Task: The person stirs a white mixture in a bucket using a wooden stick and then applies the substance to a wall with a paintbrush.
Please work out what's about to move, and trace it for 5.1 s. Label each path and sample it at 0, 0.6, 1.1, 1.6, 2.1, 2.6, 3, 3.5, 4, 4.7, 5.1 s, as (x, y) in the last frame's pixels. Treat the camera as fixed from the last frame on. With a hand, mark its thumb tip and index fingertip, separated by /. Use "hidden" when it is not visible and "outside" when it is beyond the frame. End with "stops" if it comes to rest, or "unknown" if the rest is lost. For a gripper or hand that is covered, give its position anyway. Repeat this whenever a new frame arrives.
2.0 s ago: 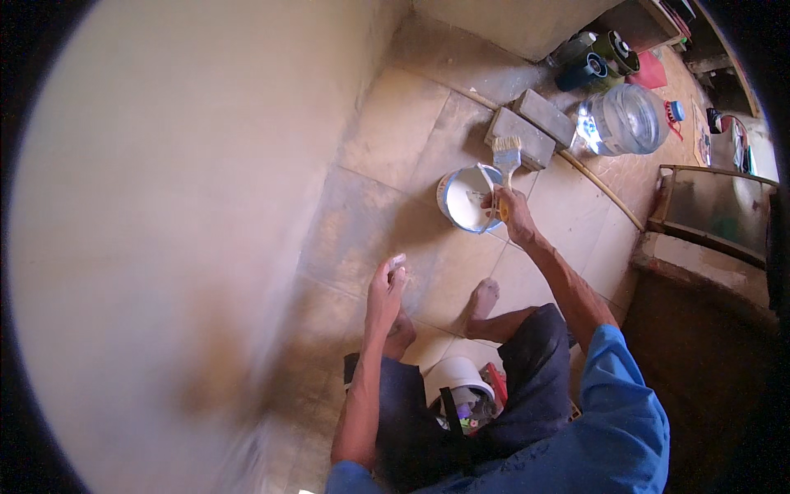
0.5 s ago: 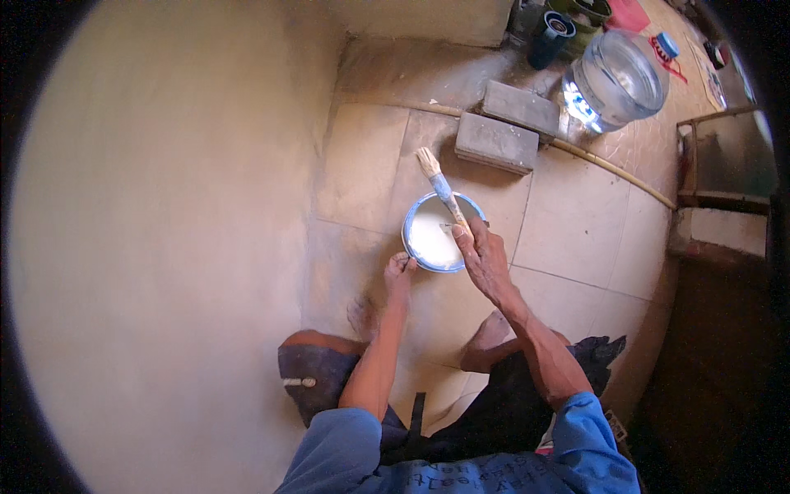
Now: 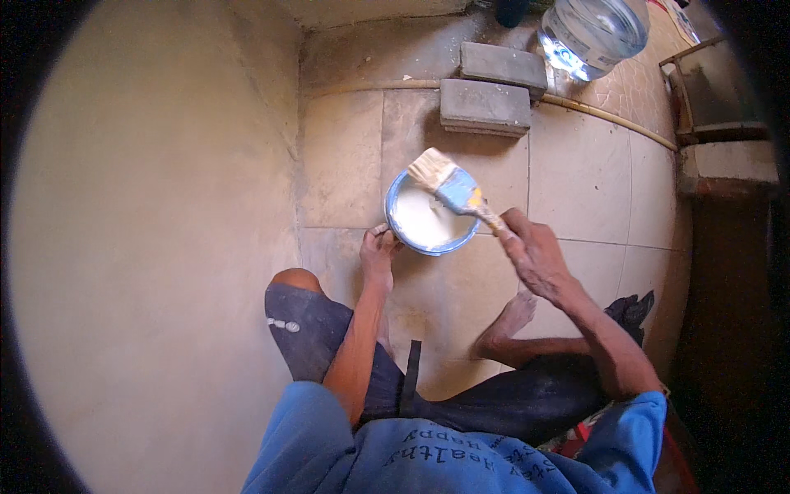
paintbrush with yellow handle and blue band: (474, 204) (342, 186) (263, 248) (268, 191) (289, 180) (289, 180) (297, 175) (297, 185) stops
wooden stirring stick: (442, 199) (442, 199) (436, 210) (402, 219) (403, 224) (408, 216) (432, 218) (434, 218) (420, 212) (434, 220) (422, 214)
left hand: (384, 236)/(382, 232) (365, 191)/(391, 190) (268, 254)/(305, 227) (286, 190)/(302, 186) (306, 186)/(321, 182) (305, 186)/(319, 181) (312, 188)/(323, 182) (313, 189)/(324, 185) stops
right hand: (502, 233)/(504, 226) (459, 196)/(464, 185) (459, 192)/(456, 182) (403, 209)/(401, 199) (406, 215)/(405, 205) (413, 194)/(417, 185) (427, 201)/(433, 199) (428, 192)/(427, 186) (424, 194)/(428, 186) (439, 198)/(438, 193) (428, 194)/(430, 189)

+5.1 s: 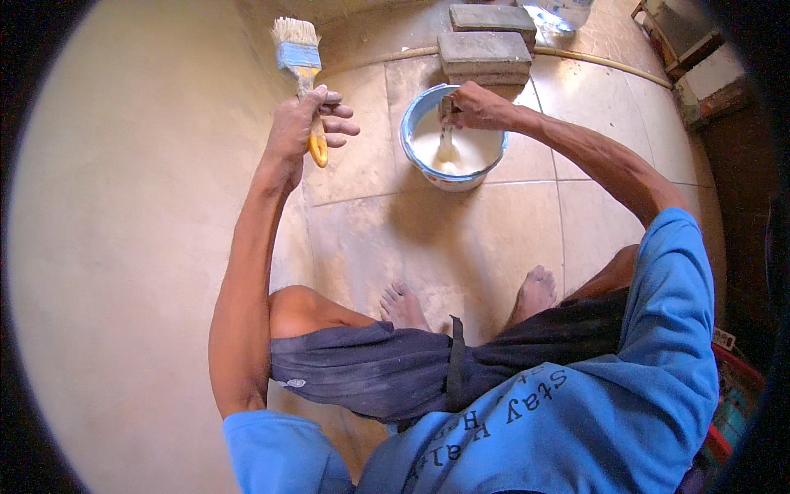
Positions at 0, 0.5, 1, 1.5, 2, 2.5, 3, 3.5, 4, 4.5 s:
paintbrush with yellow handle and blue band: (306, 89) (327, 93) (337, 98) (335, 97) (334, 92) stops
wooden stirring stick: (446, 133) (456, 154) (459, 145) (443, 132) (441, 122) (449, 149) (460, 123) (454, 119) (457, 130) (462, 132)
left hand: (326, 84)/(339, 99) (346, 93)/(358, 114) (354, 102)/(365, 121) (352, 97)/(363, 119) (353, 95)/(363, 117) (350, 95)/(359, 116) stops
right hand: (449, 122)/(450, 119) (459, 151)/(454, 148) (463, 135)/(461, 134) (451, 124)/(447, 119) (447, 114)/(445, 109) (448, 143)/(448, 138) (457, 115)/(461, 117) (458, 109)/(462, 112) (461, 117)/(467, 119) (462, 119)/(468, 123)

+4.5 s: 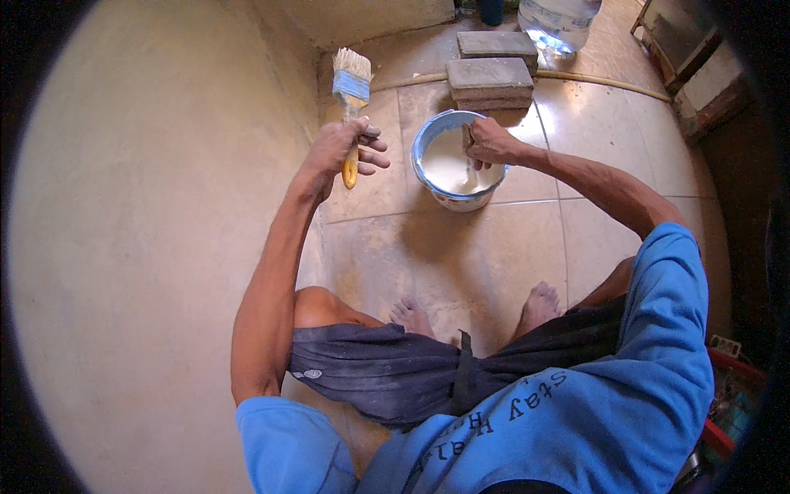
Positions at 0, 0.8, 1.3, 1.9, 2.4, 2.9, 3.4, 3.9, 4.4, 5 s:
wooden stirring stick: (469, 156) (473, 151) (477, 151) (471, 150) (475, 140) (467, 143) (464, 152) (467, 154) stops

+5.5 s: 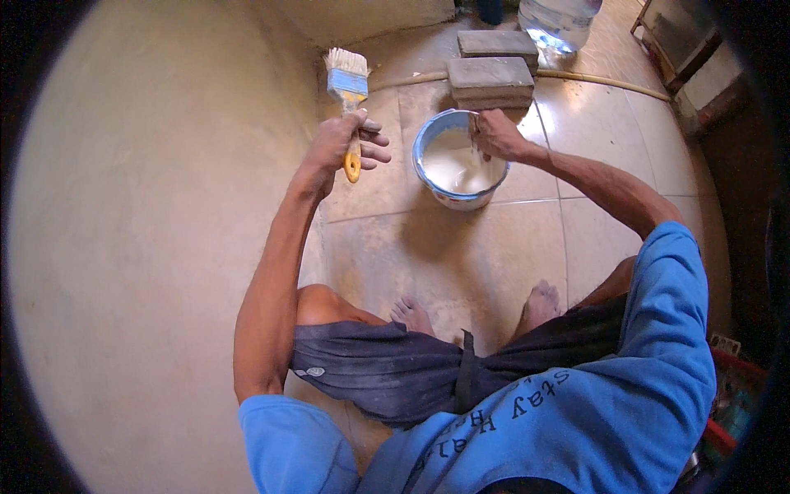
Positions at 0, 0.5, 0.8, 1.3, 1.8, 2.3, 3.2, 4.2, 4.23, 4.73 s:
wooden stirring stick: (475, 146) (464, 142) (466, 142) (449, 140) (446, 148) (452, 146) (467, 139) (464, 159) (464, 162) (467, 140)
right hand: (468, 143)/(474, 144) (467, 134)/(473, 133) (469, 139)/(473, 139) (451, 138)/(453, 139) (450, 143)/(456, 140) (461, 127)/(466, 132) (470, 128)/(476, 129) (461, 148)/(466, 143) (461, 151)/(466, 147) (465, 138)/(472, 133)

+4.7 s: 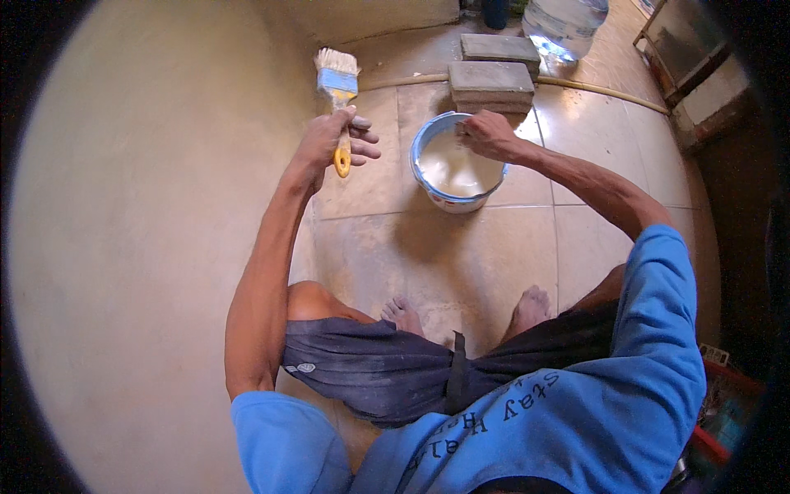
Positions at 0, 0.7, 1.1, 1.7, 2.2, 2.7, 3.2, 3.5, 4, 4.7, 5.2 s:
paintbrush with yellow handle and blue band: (339, 110) (339, 113) (347, 107) (361, 100) (373, 97) (368, 107) (370, 109) (364, 114) (358, 109) (347, 109) (347, 109)
wooden stirring stick: (462, 142) (444, 163) (452, 151) (457, 153) (461, 176) (456, 166) (444, 154) (450, 161) (461, 167) (450, 165) (442, 172)
left hand: (352, 106)/(364, 128) (351, 110)/(363, 130) (360, 105)/(371, 127) (370, 101)/(384, 122) (382, 104)/(394, 124) (377, 110)/(390, 129) (380, 107)/(390, 129) (373, 114)/(386, 133) (370, 113)/(381, 133) (359, 106)/(372, 128) (358, 107)/(372, 128)
right hand: (460, 140)/(467, 136) (451, 154)/(449, 153) (461, 135)/(456, 132) (460, 142)/(460, 137) (465, 166)/(463, 162) (459, 158)/(457, 158) (447, 146)/(448, 145) (451, 152)/(453, 147) (462, 162)/(463, 159) (448, 164)/(453, 157) (444, 169)/(444, 162)

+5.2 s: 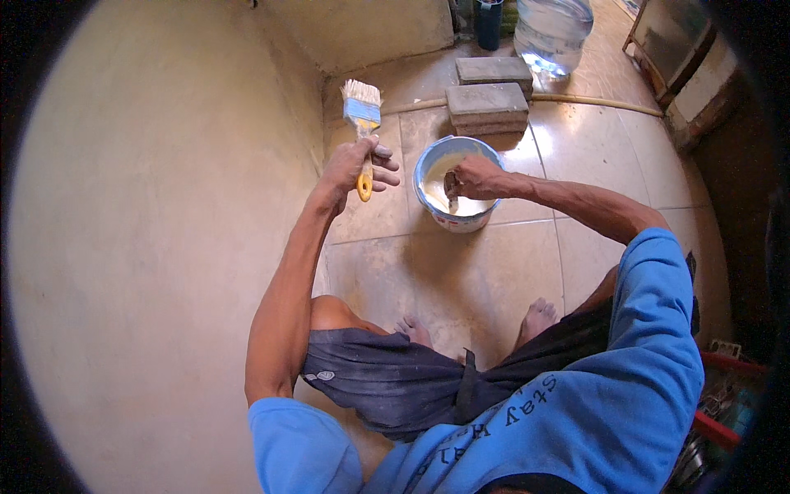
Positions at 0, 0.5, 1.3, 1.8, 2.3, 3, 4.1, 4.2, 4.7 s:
wooden stirring stick: (452, 195) (474, 182) (469, 185) (461, 191) (453, 171) (448, 189) (459, 165) (459, 173) (461, 161)
right hand: (454, 192)/(454, 185) (475, 166)/(478, 164) (470, 180)/(472, 173) (462, 190)/(462, 182) (457, 162)/(460, 160) (452, 174)/(453, 174) (458, 160)/(464, 155) (462, 167)/(466, 161) (465, 156)/(465, 151)

